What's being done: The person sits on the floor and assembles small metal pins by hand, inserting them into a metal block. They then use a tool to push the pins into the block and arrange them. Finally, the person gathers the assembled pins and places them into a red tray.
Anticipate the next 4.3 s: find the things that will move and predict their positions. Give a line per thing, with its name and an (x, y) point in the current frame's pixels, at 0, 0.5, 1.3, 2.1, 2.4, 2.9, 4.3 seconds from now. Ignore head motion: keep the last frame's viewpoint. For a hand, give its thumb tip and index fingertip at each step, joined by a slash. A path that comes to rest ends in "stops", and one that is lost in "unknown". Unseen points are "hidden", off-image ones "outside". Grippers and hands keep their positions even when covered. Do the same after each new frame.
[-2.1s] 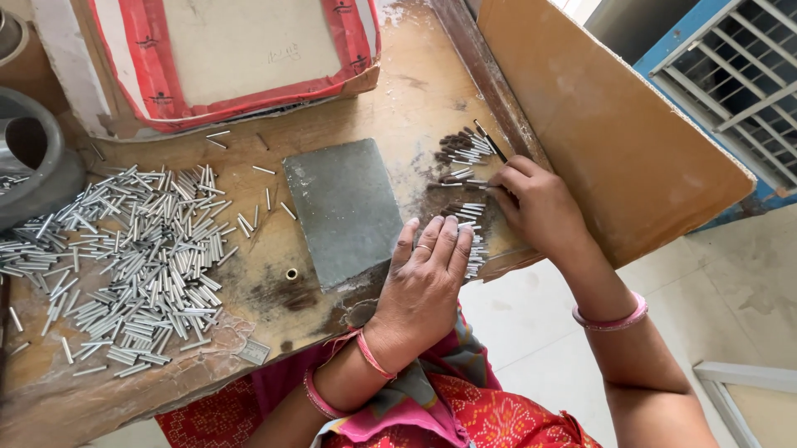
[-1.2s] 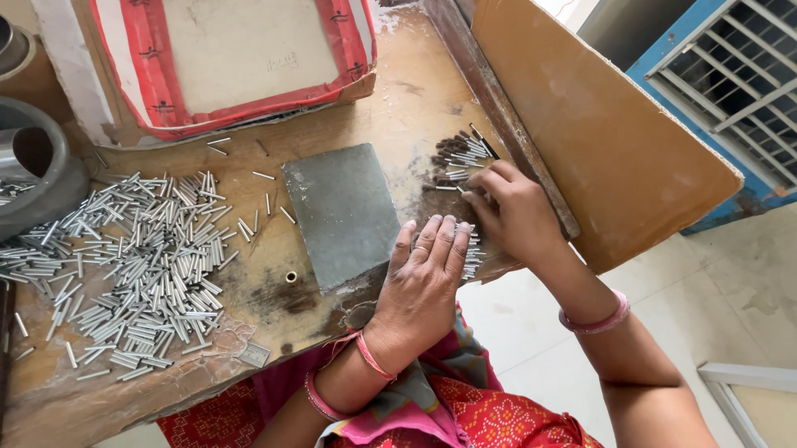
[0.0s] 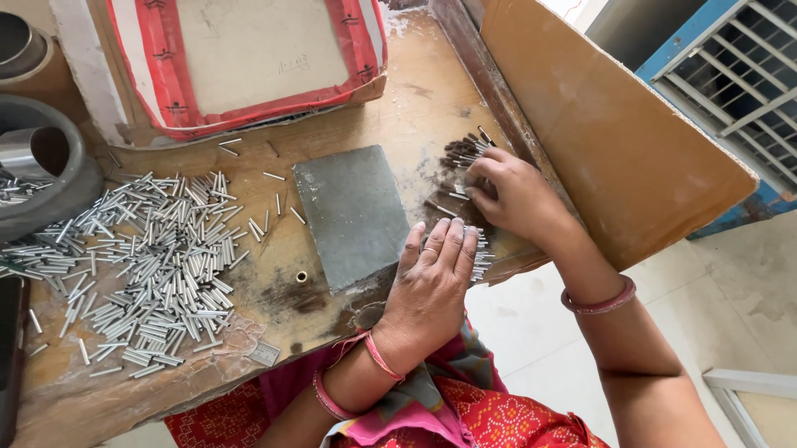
right hand: (469, 193)/(472, 179) (467, 215)/(466, 203) (491, 190)/(488, 178) (479, 172)/(475, 159) (481, 188)/(482, 177) (483, 168)/(481, 153) (482, 176)/(487, 168)

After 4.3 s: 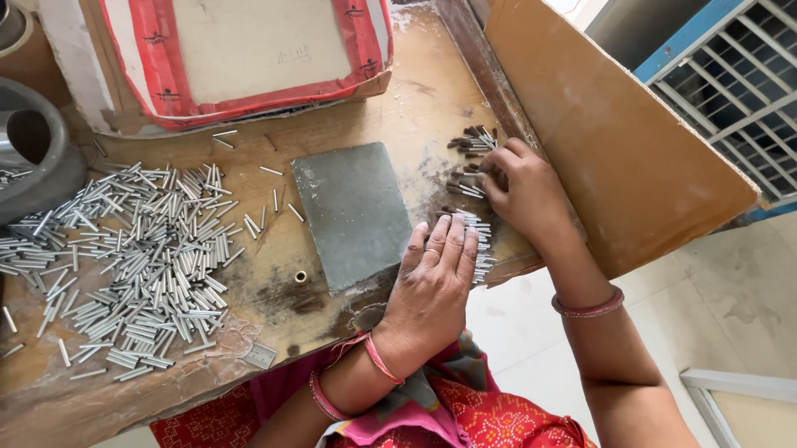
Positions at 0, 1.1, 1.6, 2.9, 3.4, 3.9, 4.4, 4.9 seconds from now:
bundle of small metal pins: (477, 239) (477, 236) (476, 236) (476, 230) (475, 230) (474, 227) (473, 221) (472, 221)
right hand: (482, 177)/(488, 169) (487, 156)/(490, 147) (485, 150)/(485, 140) (479, 152)/(476, 142) (475, 145)/(474, 135) (480, 148)/(485, 143) (473, 164)/(473, 157) (484, 139)/(488, 134)

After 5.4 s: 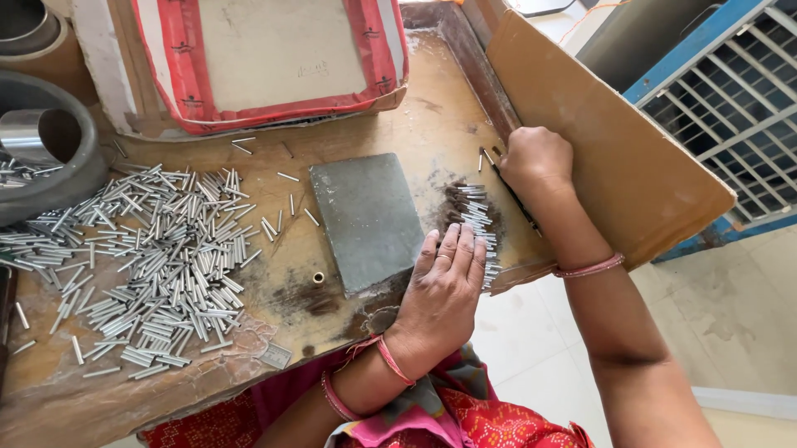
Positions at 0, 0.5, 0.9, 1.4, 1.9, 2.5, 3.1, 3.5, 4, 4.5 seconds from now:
bundle of small metal pins: (478, 224) (478, 224) (477, 228) (494, 210) (500, 219) (505, 220) (513, 225) (524, 225) (492, 221) (496, 249)
left hand: (468, 285)/(475, 236) (468, 285)/(476, 236) (469, 279)/(477, 235) (480, 249)/(492, 200) (509, 216)/(499, 180) (481, 184)/(481, 162) (479, 211)/(489, 187) (534, 265)/(539, 211) (494, 276)/(476, 160) (488, 295)/(491, 178)
right hand: (507, 157)/(519, 155) (479, 161)/(491, 162) (477, 180)/(471, 175) (559, 194)/(526, 166) (557, 195)/(523, 165) (565, 195)/(525, 166) (565, 204)/(528, 177) (571, 209)/(537, 178) (518, 166)/(487, 150) (529, 185)/(500, 166)

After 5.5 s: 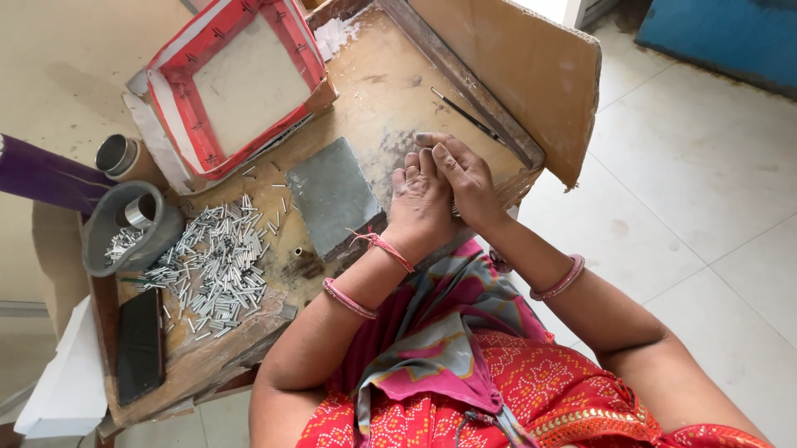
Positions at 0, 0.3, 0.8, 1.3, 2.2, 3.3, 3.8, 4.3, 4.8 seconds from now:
bundle of small metal pins: (448, 199) (455, 196) (427, 192) (412, 330) (388, 339) (394, 337) (415, 349) (414, 345) (412, 342)
left hand: (460, 219)/(438, 150) (452, 211)/(454, 182) (453, 201)/(441, 179) (428, 329)/(430, 327) (414, 356)/(415, 329) (425, 351)/(428, 316) (436, 361)/(445, 327) (428, 349)/(440, 326) (429, 357)/(443, 327)
right hand: (439, 148)/(420, 141) (468, 153)/(441, 146) (464, 161)/(444, 151) (451, 216)/(444, 175) (408, 347)/(393, 332) (386, 353)/(364, 332) (402, 382)/(368, 334) (404, 376)/(376, 331) (404, 378)/(378, 334)

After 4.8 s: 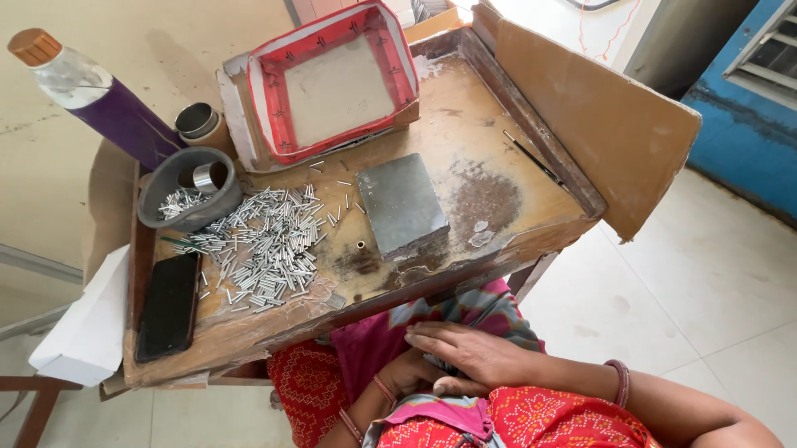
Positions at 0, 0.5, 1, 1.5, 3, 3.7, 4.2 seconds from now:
bundle of small metal pins: (437, 362) (451, 327) (470, 276) (481, 168) (462, 165) stops
left hand: (445, 383)/(462, 356) (443, 376)/(460, 354) (506, 307)/(498, 289) (473, 164)/(475, 168) (479, 178)/(460, 175) (479, 167)/(460, 167) (475, 174)/(460, 173)
right hand: (435, 393)/(411, 345) (440, 394)/(414, 348) (530, 245)/(540, 209) (537, 254)/(551, 214) stops

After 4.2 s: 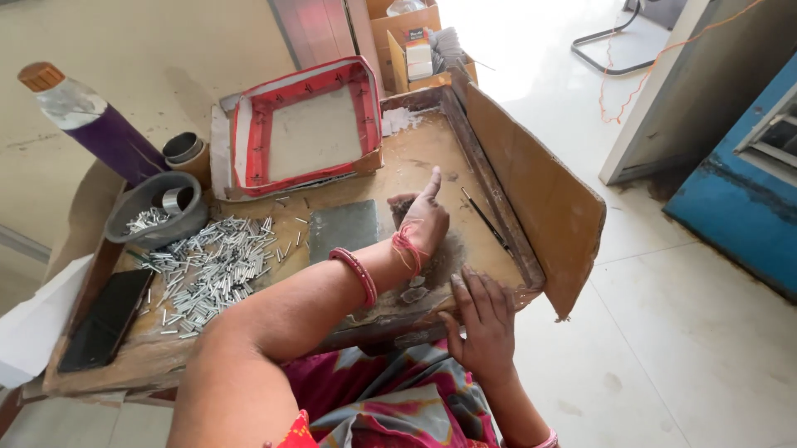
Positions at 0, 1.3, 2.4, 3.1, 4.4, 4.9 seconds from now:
bundle of small metal pins: (405, 212) (312, 360) hidden hidden (329, 289) (343, 305)
left hand: (412, 224)/(397, 222) (335, 359)/(329, 360) (302, 312)/(323, 277) (381, 316)/(374, 293) (351, 312)/(343, 283) (360, 313)/(349, 287)
right hand: (444, 311)/(457, 276) (441, 318)/(447, 292) (261, 379)/(251, 331) (279, 391)/(238, 341) (229, 402)/(182, 354) (331, 306)/(307, 294)

